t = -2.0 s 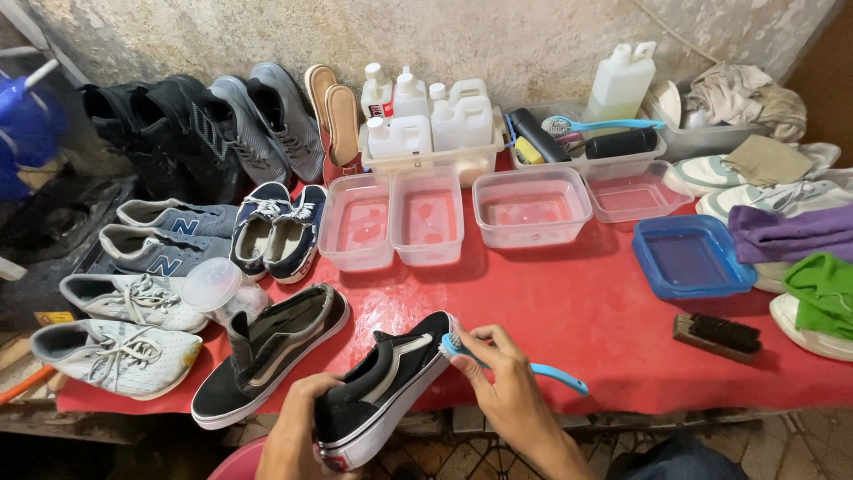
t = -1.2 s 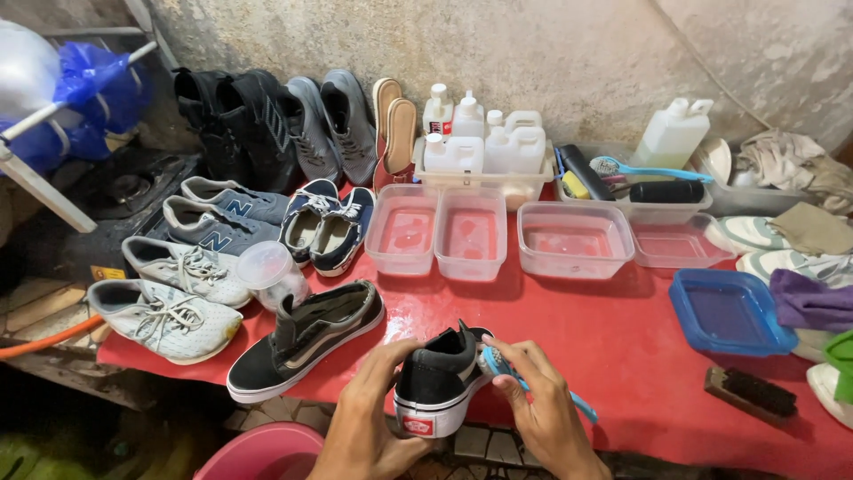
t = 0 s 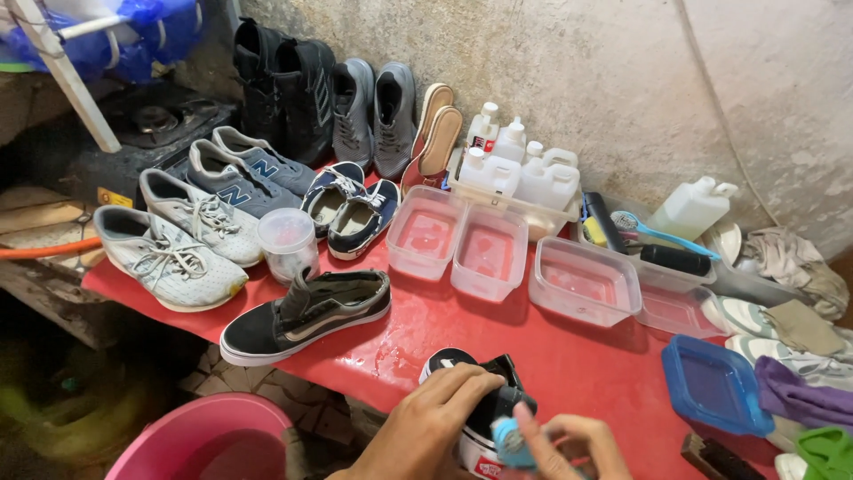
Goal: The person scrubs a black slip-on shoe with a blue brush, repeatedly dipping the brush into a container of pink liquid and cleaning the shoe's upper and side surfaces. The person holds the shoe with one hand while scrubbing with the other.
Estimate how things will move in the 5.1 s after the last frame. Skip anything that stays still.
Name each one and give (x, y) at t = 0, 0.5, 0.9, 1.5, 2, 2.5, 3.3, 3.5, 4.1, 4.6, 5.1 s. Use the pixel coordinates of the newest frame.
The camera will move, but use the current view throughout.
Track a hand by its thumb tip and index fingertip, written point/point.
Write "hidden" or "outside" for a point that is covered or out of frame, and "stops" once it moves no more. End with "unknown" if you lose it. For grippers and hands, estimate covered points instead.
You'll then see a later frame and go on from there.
black sneaker with white stripe and sole: (488, 407) (487, 410) (485, 409) (485, 412) (489, 399) (492, 404) (485, 385) (482, 382) (479, 387) (489, 395) (524, 408)
blue long-handled scrub brush: (530, 453) (512, 461) (516, 461) (573, 448) (577, 443) (611, 414) (621, 281) (620, 283) (624, 310) (617, 294) (768, 413)
left hand: (497, 469)/(501, 381) (476, 443)/(502, 394) (485, 461)/(500, 392) (491, 463)/(501, 386) (455, 448)/(495, 399) (497, 457)/(488, 390) (498, 389)/(497, 377) (498, 393)/(494, 374) (480, 406)/(480, 354) (496, 421)/(499, 357) (526, 438)/(537, 368)
right hand: (518, 416)/(540, 435) (511, 423)/(533, 459) (513, 421)/(536, 450) (536, 454)/(552, 396) (545, 447)/(561, 388) (580, 399)/(604, 358) (597, 279)/(585, 286) (606, 279)/(595, 286) (618, 311)/(607, 292) (632, 316)/(612, 287) (760, 405)/(737, 383)

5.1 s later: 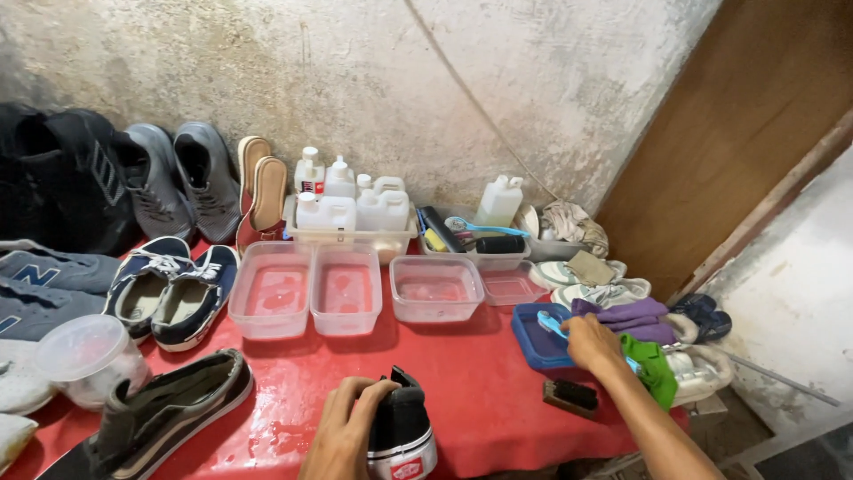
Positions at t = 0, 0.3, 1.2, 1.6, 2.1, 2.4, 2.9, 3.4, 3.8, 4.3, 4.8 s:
black sneaker with white stripe and sole: (399, 427) (391, 424) (381, 417) (381, 420) (382, 429) (382, 423) (396, 407) (416, 399) (418, 412) (413, 415) (402, 410)
blue long-handled scrub brush: (584, 341) (580, 335) (484, 351) (464, 399) (478, 402) (472, 403) (467, 405) (498, 397) (538, 392) (521, 387) (507, 399)
left hand: (408, 453)/(400, 384) (399, 439)/(387, 401) (393, 458)/(368, 383) (381, 439)/(373, 394) (372, 454)/(377, 400) (374, 441)/(383, 395) (392, 431)/(412, 383) (424, 392)/(410, 360) (442, 410)/(419, 357) (428, 419)/(421, 371) (443, 418)/(421, 369)
right hand: (577, 338)/(561, 327) (579, 331)/(560, 320) (489, 365)/(473, 335) (471, 405)/(441, 392) (495, 408)/(450, 400) (486, 405)/(445, 398) (471, 410)/(433, 386) (448, 404)/(441, 361) (464, 405)/(458, 366) (461, 404)/(447, 372) (443, 421)/(428, 386)

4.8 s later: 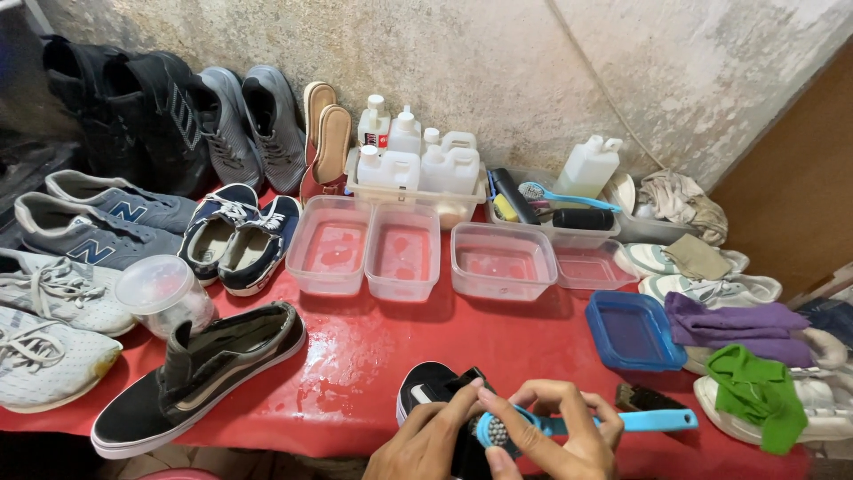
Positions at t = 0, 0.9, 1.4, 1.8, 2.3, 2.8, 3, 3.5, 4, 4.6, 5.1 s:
black sneaker with white stripe and sole: (446, 416) (441, 426) (445, 429) (439, 416) (405, 427) (381, 433) (377, 429) (379, 424) (387, 417) (386, 422) (386, 427)
blue long-handled scrub brush: (580, 425) (549, 421) (597, 440) (529, 427) (496, 398) (483, 402) (476, 413) (477, 414) (481, 421) (480, 408) (477, 412)
left hand: (496, 437)/(475, 370) (468, 446)/(444, 374) (475, 456)/(448, 373) (452, 442)/(446, 393) (376, 463)/(387, 430) outside/(349, 434) outside/(349, 437) (329, 462)/(345, 436) (330, 457)/(348, 437) (344, 476)/(355, 444) outside/(361, 453)
right hand: (494, 433)/(482, 390) (468, 445)/(457, 397) (493, 445)/(478, 402) (444, 463)/(431, 420) (456, 426)/(438, 389) (440, 426)/(426, 388) (434, 452)/(418, 411) (426, 451)/(413, 414) (424, 466)/(403, 420) (439, 446)/(418, 412) (442, 454)/(413, 422)

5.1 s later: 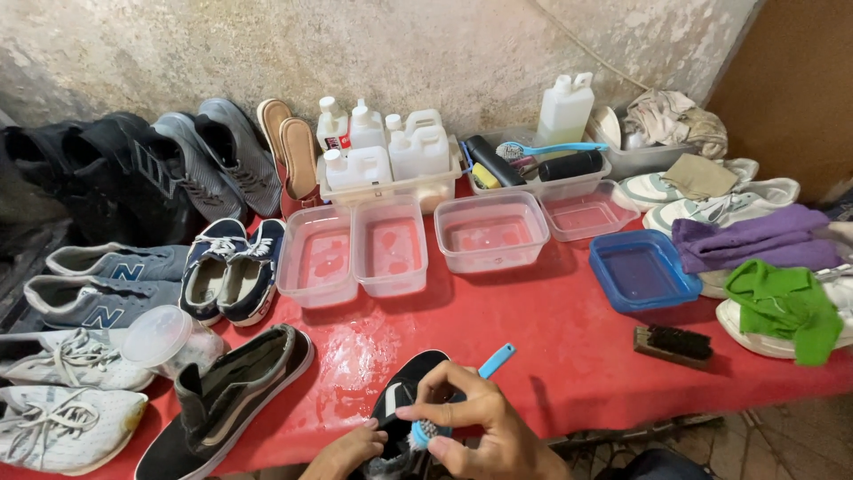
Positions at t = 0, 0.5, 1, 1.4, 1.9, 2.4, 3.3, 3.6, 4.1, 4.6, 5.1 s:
blue long-handled scrub brush: (461, 392) (469, 387) (467, 389) (470, 375) (465, 381) (490, 394) (523, 381) (532, 380) (526, 395) (531, 395) (547, 394)
left hand: (366, 479)/(382, 448) (386, 462)/(389, 456) (382, 469)/(390, 456) outside/(373, 438) (372, 469)/(366, 413) (394, 452)/(388, 393) (438, 457)/(392, 378) (425, 452)/(394, 385) (439, 450)/(403, 374) (428, 431)/(402, 372) (439, 438)/(401, 375)
right hand: (432, 440)/(398, 415) (432, 440)/(401, 415) (430, 438)/(399, 415) (434, 402)/(412, 375) (428, 416)/(405, 372) (424, 454)/(409, 391) (447, 432)/(430, 371) (449, 433)/(433, 376) (433, 459)/(420, 400) (435, 452)/(424, 388) (448, 436)/(441, 377)

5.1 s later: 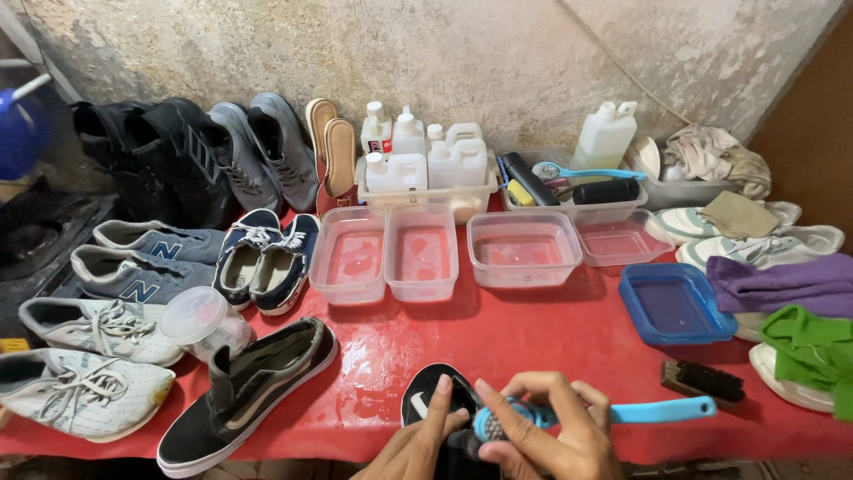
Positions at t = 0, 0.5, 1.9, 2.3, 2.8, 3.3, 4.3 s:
black sneaker with white stripe and sole: (448, 421) (444, 422) (448, 446) (447, 444) (424, 453) (399, 456) (401, 443)
blue long-handled scrub brush: (590, 415) (587, 406) (578, 477) (602, 474) (506, 417) (480, 412) (479, 427)
left hand: (479, 446)/(446, 380) (472, 444)/(435, 372) outside/(466, 415) outside/(454, 409) outside/(418, 413) outside/(368, 436) outside/(362, 429)
right hand: (485, 446)/(481, 386) (500, 443)/(489, 390) outside/(489, 409) (520, 477)/(502, 408) (460, 460)/(439, 403) (433, 446)/(417, 399) outside/(415, 443)

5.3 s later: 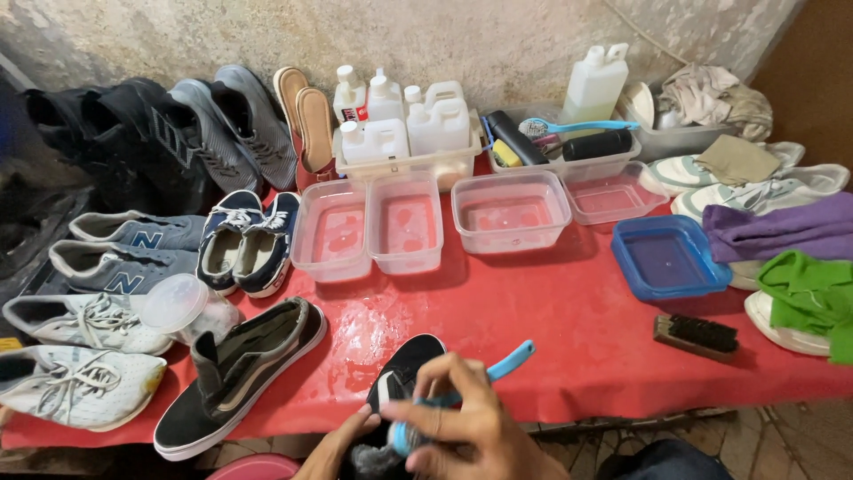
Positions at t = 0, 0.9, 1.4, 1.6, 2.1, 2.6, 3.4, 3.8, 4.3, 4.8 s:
black sneaker with white stripe and sole: (389, 411) (415, 411) (433, 417) (426, 417) (425, 399) (464, 337) (450, 339) stops
blue long-handled scrub brush: (462, 392) (494, 363) (511, 370) (510, 364) (501, 362) (517, 345) (521, 354) (511, 355) stops
left hand: (368, 464)/(367, 409) outside/(399, 425) (404, 456)/(403, 430) (387, 445)/(391, 416) (393, 459)/(396, 394) (432, 350)/(440, 346) (449, 334)/(440, 351) stops
right hand: (412, 460)/(387, 412) (466, 376)/(439, 340) (481, 380)/(445, 348) (475, 372)/(446, 331) (450, 379)/(435, 329) (451, 361)/(449, 320) (463, 376)/(462, 334) (446, 384)/(446, 362) (446, 389)/(433, 373) (447, 388)/(436, 372)

